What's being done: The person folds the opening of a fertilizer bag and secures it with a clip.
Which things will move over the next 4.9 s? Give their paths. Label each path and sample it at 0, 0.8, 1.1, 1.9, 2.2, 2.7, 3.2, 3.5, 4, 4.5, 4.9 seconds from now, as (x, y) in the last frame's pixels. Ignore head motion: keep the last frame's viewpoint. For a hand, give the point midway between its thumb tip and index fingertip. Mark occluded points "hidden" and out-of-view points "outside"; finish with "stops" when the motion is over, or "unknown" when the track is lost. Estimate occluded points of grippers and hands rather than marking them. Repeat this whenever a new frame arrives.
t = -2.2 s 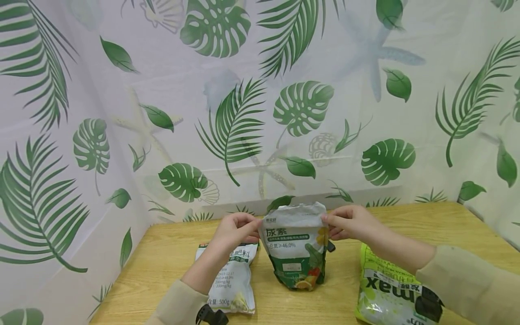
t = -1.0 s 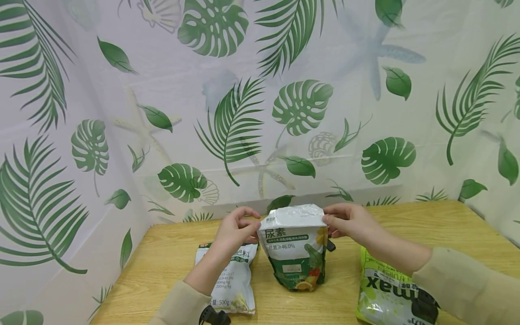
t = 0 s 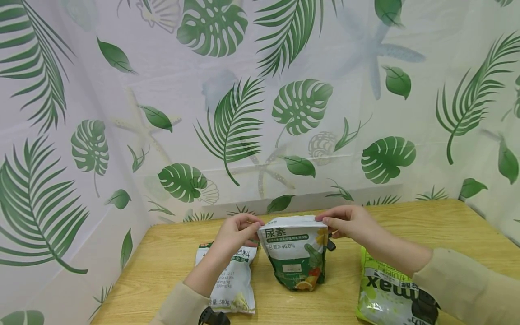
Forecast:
left hand: (270, 219) (273, 225) (273, 225) (274, 226) (274, 225) (278, 227) stops
right hand: (322, 214) (322, 217) (321, 222) (322, 224) (322, 225) (322, 229) (322, 229) (321, 229) (321, 229) (320, 224) (321, 218)

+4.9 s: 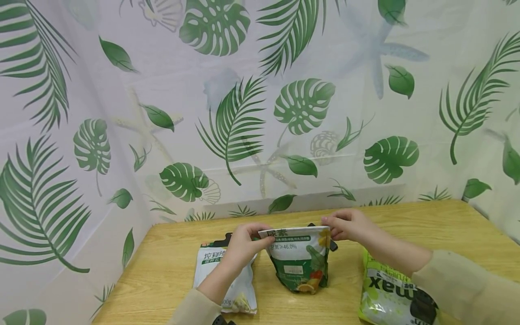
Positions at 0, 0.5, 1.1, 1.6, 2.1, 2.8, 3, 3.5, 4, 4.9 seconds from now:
right hand: (323, 218) (328, 214) (332, 217) (334, 218) (332, 216) (329, 216) (330, 216) (333, 221) (333, 225) (330, 227)

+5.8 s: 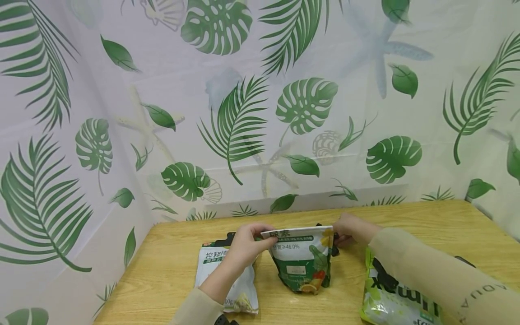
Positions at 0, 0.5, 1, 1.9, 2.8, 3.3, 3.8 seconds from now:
black bag clip: (335, 244) (335, 242) (325, 228) (325, 226) (328, 222) (327, 218) (325, 218)
right hand: (334, 227) (335, 226) (329, 220) (325, 217) (328, 209) (326, 203) (324, 203)

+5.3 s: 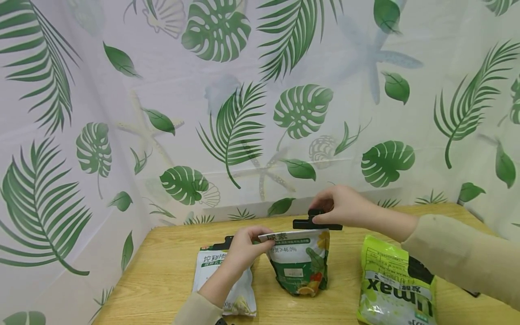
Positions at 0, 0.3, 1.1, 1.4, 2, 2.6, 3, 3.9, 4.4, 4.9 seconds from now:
black bag clip: (317, 222) (315, 224) (313, 223) (309, 223) (303, 227) (300, 229) (300, 230) (296, 231) stops
right hand: (315, 212) (314, 216) (313, 216) (310, 217) (305, 222) (305, 225) (304, 226) (300, 226) stops

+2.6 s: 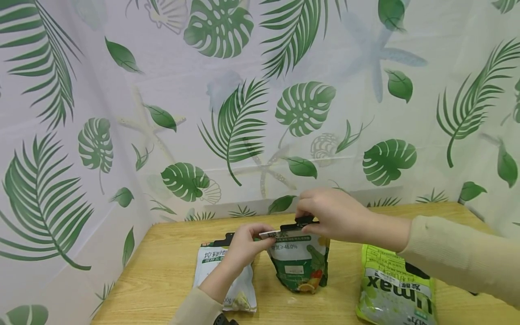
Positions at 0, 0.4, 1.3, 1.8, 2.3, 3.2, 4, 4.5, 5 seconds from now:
right hand: (306, 222) (305, 224) (302, 223) (299, 222) (299, 222) (302, 223) (313, 225) (318, 229) (320, 230)

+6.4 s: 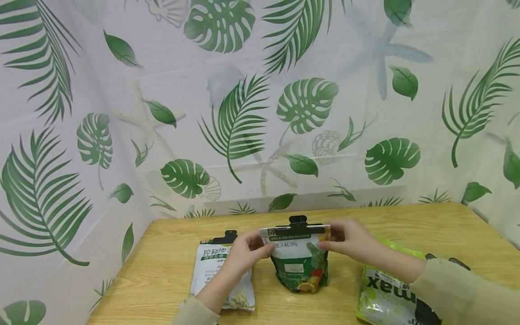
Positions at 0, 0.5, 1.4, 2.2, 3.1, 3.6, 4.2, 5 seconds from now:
green and white fertilizer bag: (298, 256) (299, 257) (298, 257) (296, 260) (297, 263) (297, 269) stops
black bag clip: (298, 227) (299, 227) (297, 224) (298, 222) (298, 229) (298, 236) (298, 239) (299, 240)
left hand: (281, 237) (283, 239) (282, 236) (282, 237) (282, 244) (281, 247) stops
right hand: (323, 237) (322, 236) (319, 232) (324, 235) (321, 243) (322, 247) stops

